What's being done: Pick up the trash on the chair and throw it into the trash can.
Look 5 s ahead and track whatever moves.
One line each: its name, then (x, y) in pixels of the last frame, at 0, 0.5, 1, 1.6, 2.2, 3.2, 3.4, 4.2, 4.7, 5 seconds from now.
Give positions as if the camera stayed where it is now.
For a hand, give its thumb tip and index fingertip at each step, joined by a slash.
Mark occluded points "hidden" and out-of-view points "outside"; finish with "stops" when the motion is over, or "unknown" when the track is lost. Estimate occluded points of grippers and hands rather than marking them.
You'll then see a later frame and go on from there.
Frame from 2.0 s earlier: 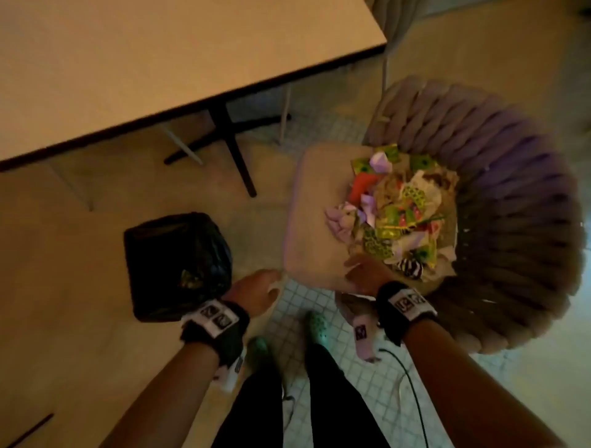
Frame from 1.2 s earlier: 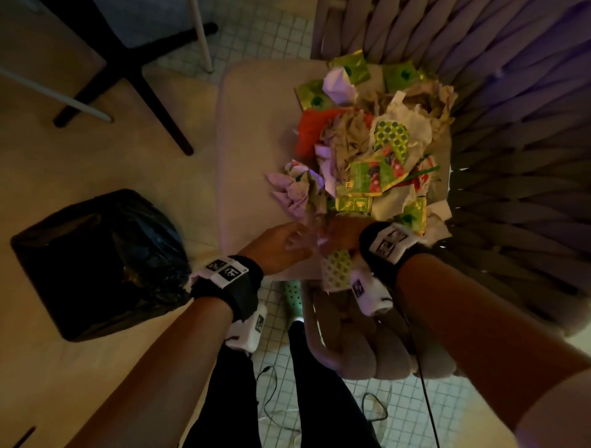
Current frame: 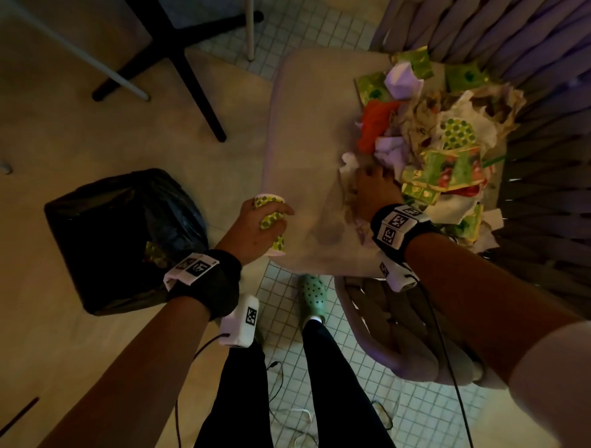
green patterned paper cup: (271, 222) (245, 224) (106, 287) (141, 243) (141, 243) (141, 243) (141, 243) (141, 243) (141, 243) hidden
crumpled pale napkin: (351, 180) (338, 162) (134, 268) hidden hidden hidden hidden hidden hidden hidden
green patterned cup with white paper: hidden hidden hidden hidden hidden (373, 195) (356, 197) (310, 197) (275, 194) (130, 259)
crumpled brown paper with green straw: (418, 125) (418, 125) (418, 125) (418, 125) (418, 125) (418, 125) (418, 125) (406, 125) (384, 131) (117, 220)
left hand: (281, 222)/(293, 212) (247, 214)/(257, 205) (88, 284)/(71, 275) (116, 269)/(108, 258) (331, 200)/(338, 175) (416, 150)/(420, 159) (411, 152)/(408, 168) (351, 171)/(348, 168) (294, 163)/(296, 160) (114, 232)/(125, 233)
right hand: (357, 194)/(361, 167) (329, 163)/(328, 162) (137, 272)/(140, 269) (124, 256)/(140, 260) (377, 188)/(394, 173) (402, 179)/(405, 158) (383, 196)/(389, 164) (393, 146)/(409, 125) (372, 134)/(380, 127) (123, 233)/(130, 222)

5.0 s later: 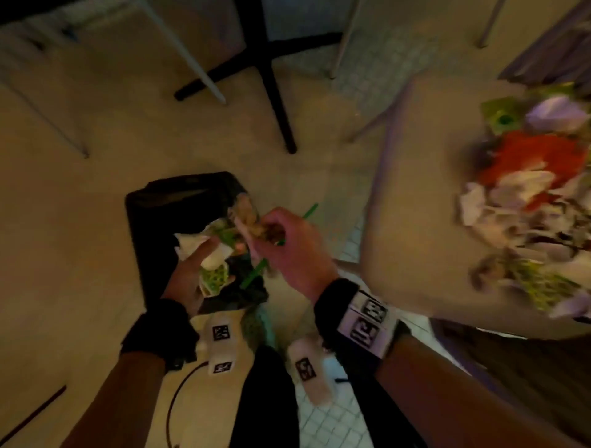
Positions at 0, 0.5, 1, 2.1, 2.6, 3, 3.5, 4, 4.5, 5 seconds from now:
green patterned cup with white paper: (211, 263) (180, 262) (195, 244) (195, 244) (195, 244) (195, 244) (195, 244) hidden hidden hidden
crumpled brown paper with green straw: (251, 226) (203, 246) (210, 240) (210, 240) (210, 240) (210, 240) (210, 240) (210, 240) hidden hidden
crushed green patterned cup: (540, 280) (540, 280) (540, 280) (586, 265) (577, 257) outside (443, 214) (178, 264) hidden hidden
small white tissue: (473, 203) (473, 203) (473, 203) (479, 216) (472, 186) (472, 196) (339, 209) (172, 262) (195, 240) (195, 240)
left hand: (222, 236)/(223, 237) (161, 248)/(141, 245) (306, 257)/(300, 260) (495, 226)/(505, 206) (514, 191)/(518, 155) (537, 203)/(544, 148) (373, 216)/(374, 209) (169, 265)/(162, 258) (228, 250)/(228, 239) (472, 204)/(470, 193)
right hand: (251, 241)/(256, 230) (191, 256)/(191, 242) (342, 251)/(335, 249) (555, 277)/(572, 270) (566, 271)/(557, 269) (589, 271)/outside (430, 236)/(438, 229) (195, 263)/(202, 259) (263, 251)/(256, 242) (505, 195)/(538, 180)

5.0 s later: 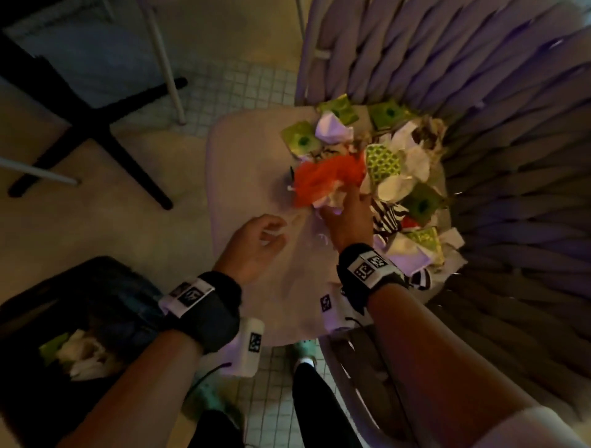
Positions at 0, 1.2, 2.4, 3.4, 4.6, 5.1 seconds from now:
red napkin: (327, 177) (306, 241) (212, 264) (76, 366) stops
green tea sachet: hidden (285, 176) (257, 219) (53, 376) hidden hidden
left hand: (285, 236)/(284, 225) (308, 220)/(310, 205) (178, 266)/(188, 249) (15, 418)/outside (314, 250)/(331, 243) (339, 250)/(340, 229)
right hand: (320, 212)/(342, 188) (303, 268)/(296, 261) (277, 225)/(274, 205) (89, 403)/(92, 382) (393, 246)/(395, 221) (409, 249)/(412, 234)

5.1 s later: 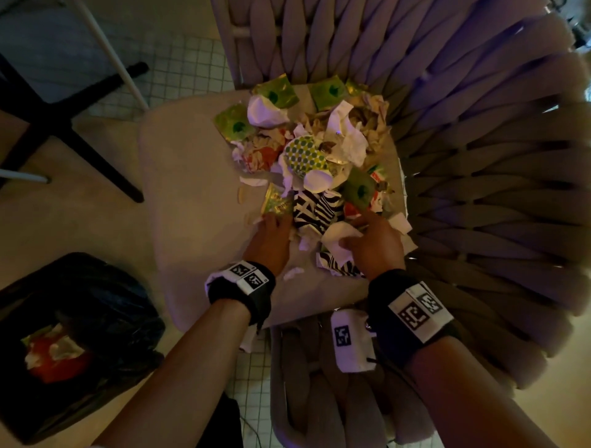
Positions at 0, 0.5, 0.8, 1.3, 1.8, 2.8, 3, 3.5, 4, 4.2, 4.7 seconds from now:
beige paper scrap: (259, 232) (250, 230) (227, 244) (192, 272) (175, 271) outside hidden hidden hidden hidden hidden
zebra striped paper cup: (318, 209) (313, 204) (315, 213) (308, 207) (311, 220) (66, 338) (70, 332) (70, 332) hidden hidden hidden
left hand: (284, 241)/(287, 219) (258, 226)/(259, 221) (229, 239)/(234, 233) (197, 266)/(200, 261) (172, 269)/(177, 257) outside outside (107, 321)/(109, 305) (253, 271)/(255, 249) (250, 251)/(253, 244) (239, 238)/(246, 232)
right hand: (344, 239)/(351, 223) (302, 231)/(305, 217) (315, 234)/(318, 228) (281, 226)/(319, 211) (302, 232)/(309, 241) (43, 354)/(67, 342) (32, 372)/(40, 377) (206, 303)/(208, 290) (260, 267)/(259, 262) (265, 236)/(268, 234) (281, 155)/(326, 159)

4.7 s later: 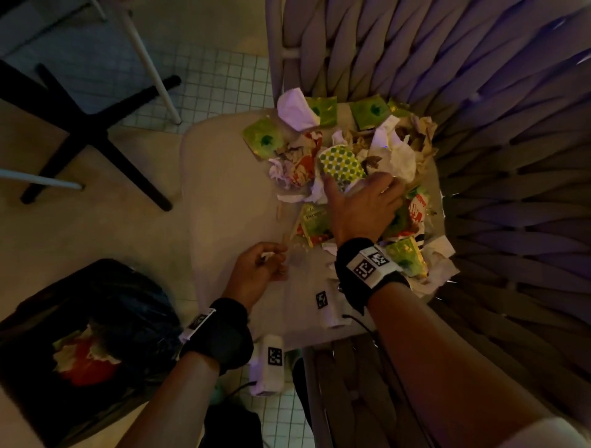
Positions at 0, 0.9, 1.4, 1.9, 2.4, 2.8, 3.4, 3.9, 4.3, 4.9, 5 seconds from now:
green patterned cup with tissue: (341, 165) (266, 242) (235, 264) (210, 275) (134, 324) (36, 422) (90, 363) (90, 363) (90, 363) hidden hidden
crumpled white tissue: hidden (332, 173) (333, 170) (327, 211) (92, 343) (21, 404) (38, 369) hidden hidden hidden hidden
yellow-green wrappers: (314, 224) (314, 224) (314, 224) (314, 224) (314, 224) (314, 224) (314, 224) (314, 224) (304, 224) (307, 245) (297, 248)
left hand: (278, 257)/(285, 251) (282, 237)/(286, 229) (247, 260)/(248, 249) (216, 274)/(218, 260) (115, 339)/(119, 324) (5, 433)/(9, 424) (23, 412)/(21, 392) (182, 310)/(171, 298) (283, 268)/(282, 257) (307, 241)/(312, 227) (292, 242)/(300, 239)
right hand: (326, 176)/(369, 180) (269, 274)/(290, 234) (336, 202)/(329, 189) (338, 214)/(342, 208) (107, 355)/(91, 349) (26, 406)/(28, 396) (64, 393)/(76, 371) (296, 262)/(301, 229) (307, 241)/(309, 205) (309, 257)/(320, 245) (310, 264)/(312, 239)

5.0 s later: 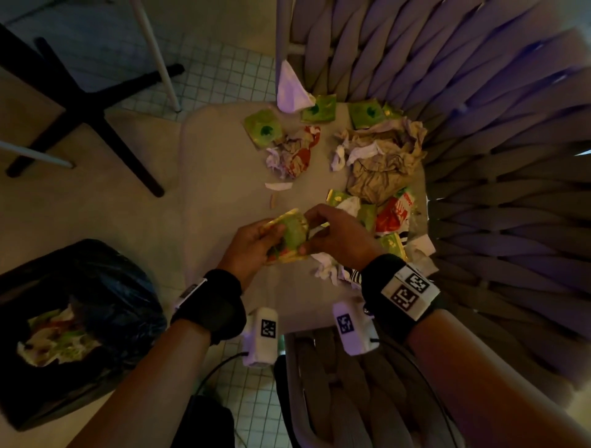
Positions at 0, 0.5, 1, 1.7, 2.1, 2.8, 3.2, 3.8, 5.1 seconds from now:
yellow-green wrappers: (288, 235) (258, 247) (248, 243) (214, 242) (63, 351) (49, 359) stops
green sachet with tissue scrap: (353, 209) (330, 210) (304, 183) (275, 188) (71, 346) (38, 327) stops
crumpled red-printed wrapper: (293, 153) (293, 153) (293, 153) (281, 165) (71, 319) stops
green tea sachet: (264, 128) (264, 128) (264, 128) (264, 128) (264, 128) (264, 128) (264, 128) (259, 132) (211, 168)
folded white paper: (293, 91) (293, 91) (293, 91) (293, 91) (293, 91) (293, 91) (293, 91) (293, 91) (292, 182)
left hand: (284, 227)/(292, 224) (255, 237)/(260, 230) (240, 232)/(246, 223) (194, 236)/(199, 227) (22, 363)/(24, 346) outside (100, 291)/(101, 280) (233, 160)/(237, 156) (229, 176)/(226, 170)
right hand: (299, 249)/(303, 226) (338, 217)/(346, 198) (316, 185)/(319, 167) (272, 190)/(268, 163) (46, 356)/(39, 324) (4, 381)/(24, 349) (192, 202)/(196, 196) (274, 135)/(279, 132) (289, 202)/(293, 150)

